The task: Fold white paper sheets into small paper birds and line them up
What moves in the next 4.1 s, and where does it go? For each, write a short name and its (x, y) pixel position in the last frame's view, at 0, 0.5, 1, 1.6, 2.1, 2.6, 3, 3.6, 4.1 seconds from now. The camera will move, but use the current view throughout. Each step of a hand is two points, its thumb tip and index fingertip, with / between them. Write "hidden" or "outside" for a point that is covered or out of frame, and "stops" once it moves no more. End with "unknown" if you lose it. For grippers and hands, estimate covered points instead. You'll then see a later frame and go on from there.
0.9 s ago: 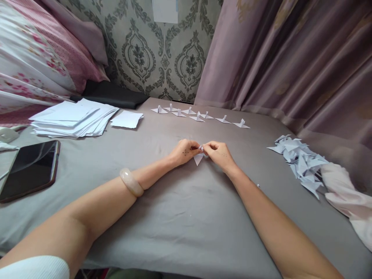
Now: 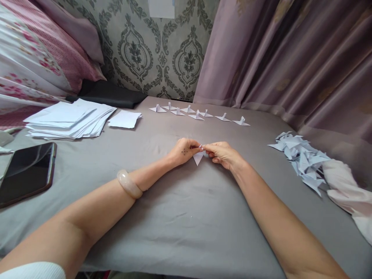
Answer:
small white folded paper bird: (198, 156) (199, 156) (200, 157) (196, 153) (191, 148) (191, 147) (192, 148) (195, 153) (195, 153)
left hand: (202, 150)/(201, 153) (204, 149)/(201, 153) (205, 151)/(202, 153) (200, 144)/(198, 148) (181, 145)/(192, 137) (186, 152)/(186, 147) (193, 151)/(191, 142) (196, 149)/(195, 150) (197, 149)/(194, 150)
right hand: (202, 149)/(207, 151) (201, 149)/(208, 151) (205, 151)/(210, 152) (207, 148)/(208, 151) (205, 151)/(208, 152) (205, 150)/(206, 151) (197, 151)/(196, 151) (201, 151)/(199, 149) (202, 151)/(198, 149)

